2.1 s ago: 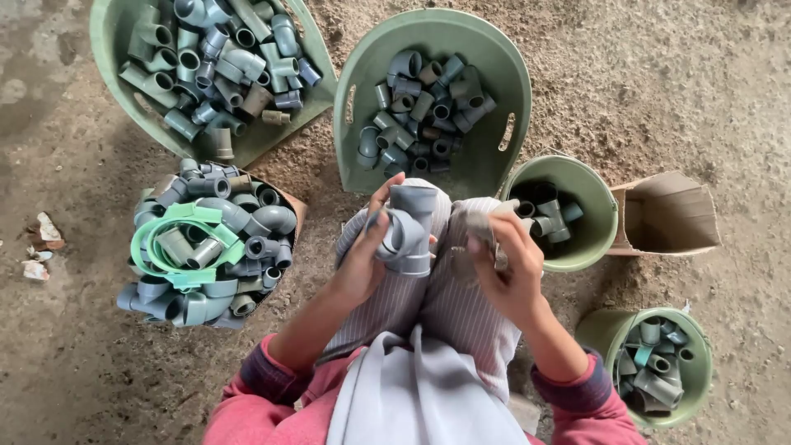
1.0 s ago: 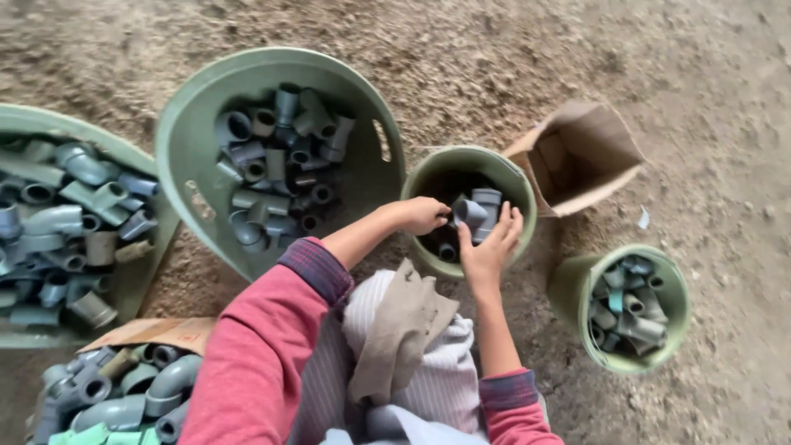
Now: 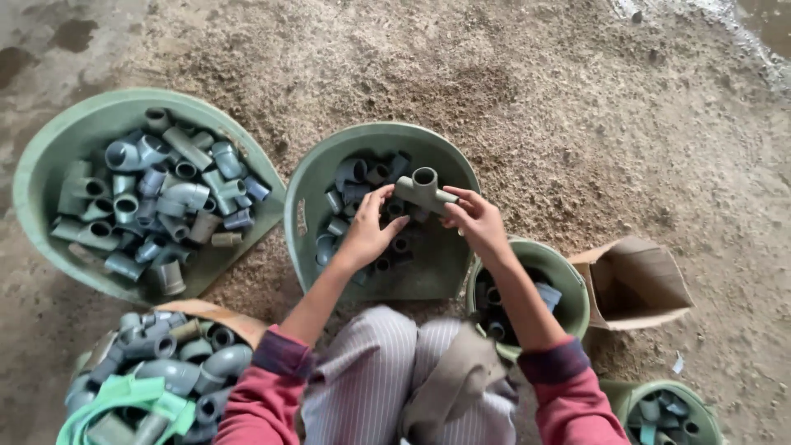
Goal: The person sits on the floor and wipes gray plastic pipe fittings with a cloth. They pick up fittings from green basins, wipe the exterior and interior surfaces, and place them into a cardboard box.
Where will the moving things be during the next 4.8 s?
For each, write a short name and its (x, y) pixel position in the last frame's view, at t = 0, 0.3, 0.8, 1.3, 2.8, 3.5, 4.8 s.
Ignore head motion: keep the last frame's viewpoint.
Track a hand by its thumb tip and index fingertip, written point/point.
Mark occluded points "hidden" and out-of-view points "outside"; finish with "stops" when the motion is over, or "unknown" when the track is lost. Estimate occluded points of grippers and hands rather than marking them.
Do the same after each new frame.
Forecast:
green-gray pipe tee fitting: (424, 193) (407, 353) (368, 399) (366, 432) outside outside outside
gray-brown wiping cloth: (455, 381) (455, 381) (461, 392) (432, 366) (433, 412) (383, 395) (391, 374)
left hand: (405, 219)/(391, 188) (402, 384)/(396, 314) (336, 411)/(330, 362) outside/(327, 386) outside/(342, 386) outside/(318, 411) outside
right hand: (445, 207)/(445, 187) (451, 380)/(439, 322) (524, 372)/(515, 364) outside outside outside outside

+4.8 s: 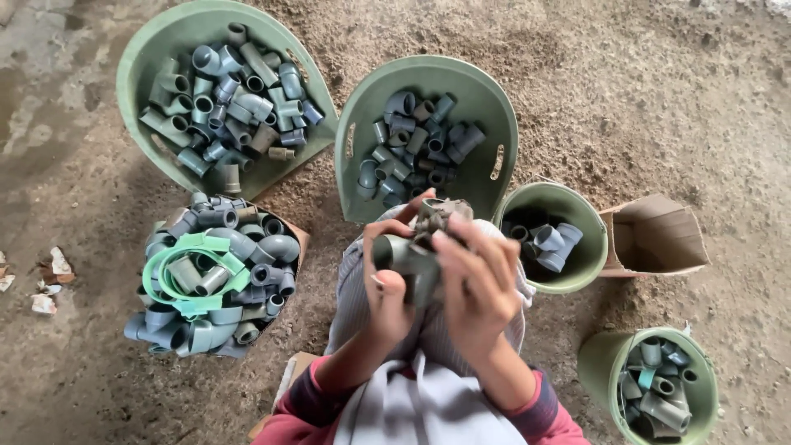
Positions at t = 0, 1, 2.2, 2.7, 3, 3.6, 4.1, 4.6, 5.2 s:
green-gray pipe tee fitting: (413, 260) (423, 249) (409, 257) (410, 254) (404, 252) (398, 241) (393, 221) (394, 229) (377, 239)
gray-brown wiping cloth: (440, 221) (446, 246) (441, 225) (431, 237) (437, 234) (472, 235) (428, 244) (430, 249) (444, 248)
left hand: (382, 279)/(411, 237) (456, 289)/(399, 203) (371, 238)/(391, 198) (361, 235)/(403, 205) (355, 227)/(396, 194) (339, 223)/(374, 179) (360, 211)/(386, 176) (385, 235)/(355, 210) (353, 240)/(341, 193)
right hand: (450, 252)/(440, 239) (445, 263)/(441, 250) (437, 248)/(433, 235) (433, 240)/(436, 228) (429, 236)/(417, 241) (501, 228)/(484, 221) (406, 270)/(428, 245) (432, 258)/(415, 258) (473, 245)/(472, 240)

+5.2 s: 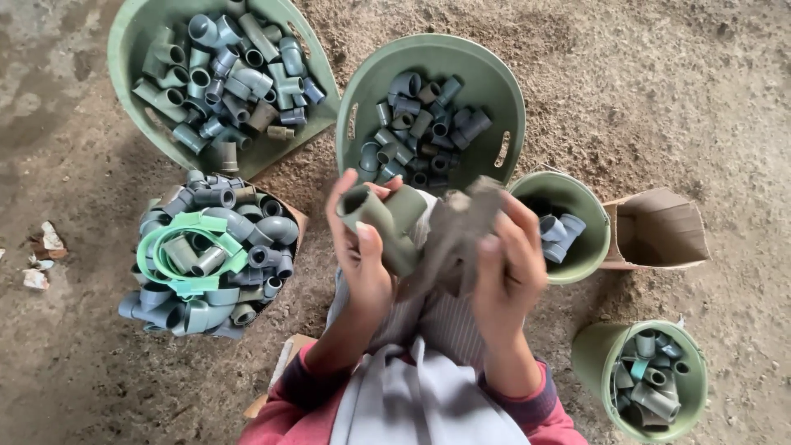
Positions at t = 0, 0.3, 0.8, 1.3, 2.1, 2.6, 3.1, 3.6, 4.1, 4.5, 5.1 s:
green-gray pipe tee fitting: (384, 225) (383, 208) (391, 229) (385, 211) (389, 213) (393, 216) (384, 216) (396, 218) (411, 199) (379, 200) (408, 224)
gray-brown wiping cloth: (455, 237) (416, 233) (444, 254) (409, 240) (471, 279) (442, 252) (469, 274) (444, 218) (446, 256) (396, 230) (446, 242)
left hand: (360, 225)/(348, 175) (345, 213)/(351, 193) (348, 198)/(383, 178) (346, 195)/(379, 178) (356, 210)/(369, 180) (356, 200)/(377, 179) (341, 225)/(357, 181) (367, 216)/(381, 179) (397, 222)/(373, 174) (358, 206)/(349, 181) (394, 221)/(401, 163)
right hand: (486, 235)/(485, 230) (395, 279)/(390, 247) (472, 241)/(460, 239) (391, 281)/(385, 260) (532, 232)/(508, 239) (421, 244)/(430, 218) (497, 235)/(480, 213) (455, 228)/(449, 228) (473, 215)/(446, 220) (400, 251)/(398, 251) (436, 243)/(431, 233)

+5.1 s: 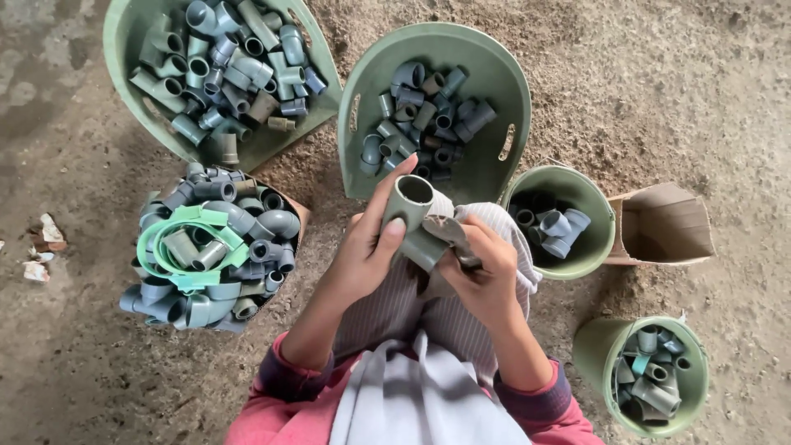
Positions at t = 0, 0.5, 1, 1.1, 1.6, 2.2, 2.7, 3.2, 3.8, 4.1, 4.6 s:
green-gray pipe tee fitting: (413, 222) (410, 239) (420, 251) (422, 236) (425, 231) (438, 267) (435, 252) (394, 258) (455, 205) (595, 202) (543, 204)
gray-brown wiping cloth: (451, 240) (452, 256) (457, 257) (462, 253) (469, 272) (459, 243) (480, 194) (427, 233) (471, 243) (555, 227) (558, 253)
left hand: (399, 219)/(405, 159) (381, 211)/(430, 202) (341, 219)/(414, 233) (348, 203)/(416, 224) (394, 204)/(433, 220) (431, 233)/(440, 243) (397, 230)/(440, 234) (339, 244)/(422, 211) (461, 205)/(460, 180) (539, 243)/(558, 214) (530, 309)/(551, 260)
right hand: (441, 241)/(436, 231) (446, 256)/(433, 245) (451, 261)/(438, 234) (453, 262)/(438, 240) (467, 277)/(458, 285) (456, 260)/(465, 226) (488, 202)/(488, 193) (435, 247)/(420, 232) (482, 222)/(499, 208) (581, 222)/(598, 216) (561, 253)/(564, 252)

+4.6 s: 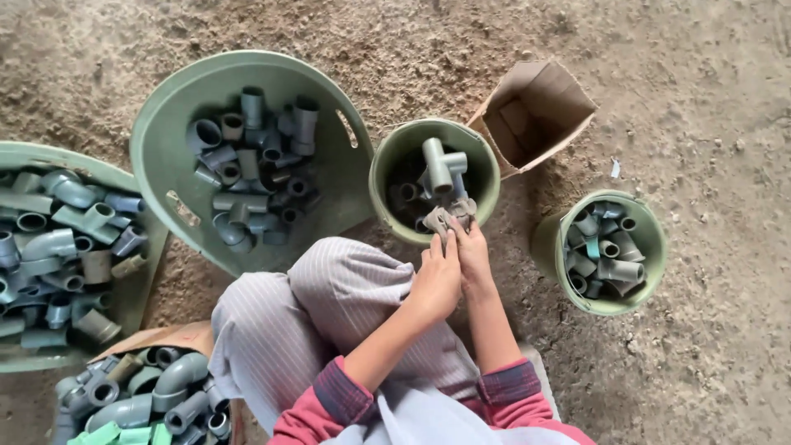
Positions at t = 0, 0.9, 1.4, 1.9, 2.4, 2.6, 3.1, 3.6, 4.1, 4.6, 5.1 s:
small blue-gray straight pipe coupling: hidden hidden (286, 170) (174, 248) (172, 275) (182, 278) (182, 258) (187, 257) (184, 285) (137, 320) (175, 325)
gray-brown wiping cloth: (450, 219) (331, 184) (329, 168) (294, 222) (244, 303) (265, 299) (234, 295) (205, 215) (205, 309) (162, 313) (216, 314)
left hand: (456, 289)/(446, 233) (268, 201)/(267, 193) (283, 174)/(268, 159) (168, 270)/(133, 249) (159, 290)/(118, 260) (170, 295)/(134, 273) (178, 273)/(145, 238) (182, 276)/(157, 257) (198, 299)/(144, 270) (115, 306)/(118, 289) (98, 345)/(57, 287)
right hand: (452, 217)/(458, 208) (313, 177)/(318, 174) (325, 173)/(319, 156) (278, 205)/(273, 162) (210, 286)/(201, 243) (218, 264)/(194, 213) (219, 268)/(197, 205) (232, 295)/(208, 273) (179, 286)/(157, 285) (182, 326)/(139, 313) (179, 291)/(151, 281)

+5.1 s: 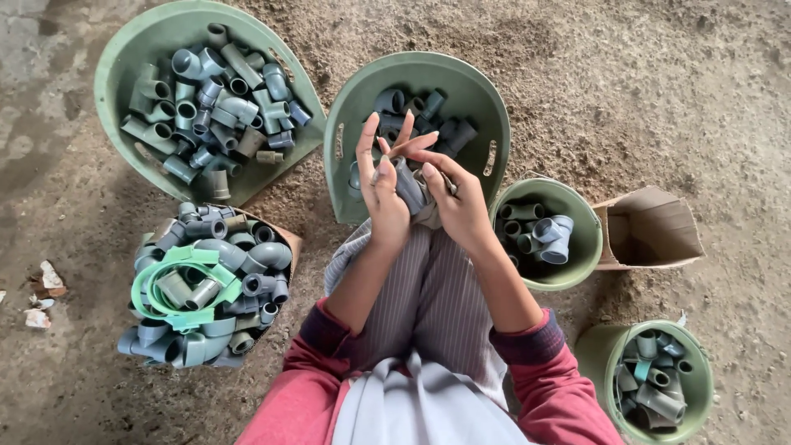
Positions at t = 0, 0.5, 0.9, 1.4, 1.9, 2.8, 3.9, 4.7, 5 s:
small blue-gray straight pipe coupling: (409, 185) (459, 148) (451, 170) (429, 171) (412, 175) (428, 189) (459, 210) (448, 209) (439, 191)
gray-brown wiping cloth: (430, 198) (438, 198) (423, 217) (419, 202) (414, 187) (412, 225) (435, 228) (425, 235) (432, 228)
left hand: (382, 161)/(370, 115) (411, 169)/(438, 192) (397, 197)/(411, 183) (415, 178)/(420, 161) (406, 170)/(416, 156) (396, 171)/(421, 164) (449, 224)/(443, 183) (435, 212)/(434, 192) (434, 212)/(425, 205)
right hand: (424, 166)/(410, 150) (466, 160)/(470, 126) (445, 185)/(475, 155) (436, 181)/(452, 162) (441, 203)/(440, 192) (450, 223)/(435, 213) (486, 222)/(487, 193) (474, 222)/(478, 206) (455, 227)/(463, 223)

